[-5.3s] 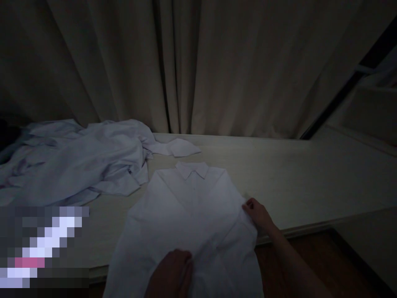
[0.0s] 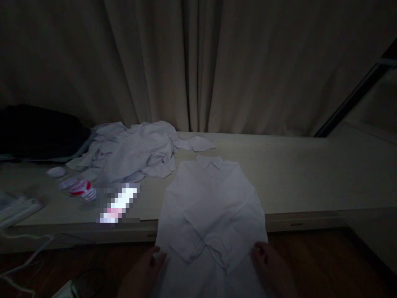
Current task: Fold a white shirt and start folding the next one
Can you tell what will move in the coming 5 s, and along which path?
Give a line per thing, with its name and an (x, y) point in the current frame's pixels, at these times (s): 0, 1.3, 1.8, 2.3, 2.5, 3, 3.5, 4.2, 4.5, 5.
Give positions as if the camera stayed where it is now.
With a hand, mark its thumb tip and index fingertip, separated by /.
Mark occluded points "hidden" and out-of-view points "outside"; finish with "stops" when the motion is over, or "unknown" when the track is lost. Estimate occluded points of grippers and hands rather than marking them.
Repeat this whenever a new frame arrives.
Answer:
right hand: (257, 251)/(257, 248) (267, 270)/(268, 266) (304, 263)/(298, 266) (264, 257)/(262, 258) (251, 250)/(254, 244) (241, 273)/(234, 262) (244, 279)/(239, 266) (246, 273)/(240, 267) (242, 268)/(236, 254) (236, 258)/(231, 253)

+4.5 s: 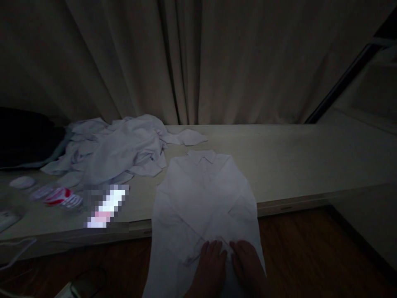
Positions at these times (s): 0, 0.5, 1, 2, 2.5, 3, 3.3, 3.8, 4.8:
white collared shirt: (205, 223) (204, 224) (205, 222) hidden hidden (206, 220) (207, 207) (202, 198) (202, 198)
left hand: (222, 265)/(227, 253) (219, 270)/(227, 247) (216, 261)/(226, 243) unknown
right hand: (236, 256)/(230, 244) (230, 247)/(226, 243) (234, 253)/(226, 239) unknown

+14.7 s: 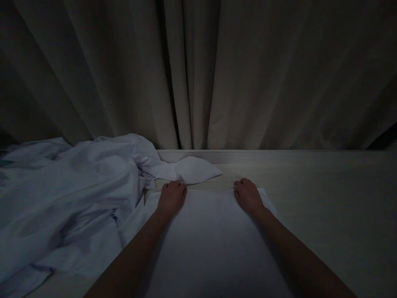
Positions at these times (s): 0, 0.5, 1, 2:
white collared shirt: (214, 247) (213, 246) (216, 255) outside
left hand: (187, 189)/(186, 190) (205, 210)/(197, 193) (207, 219)/(198, 198) unknown
right hand: (236, 189)/(235, 186) (217, 204)/(220, 193) (218, 211)/(221, 197) outside

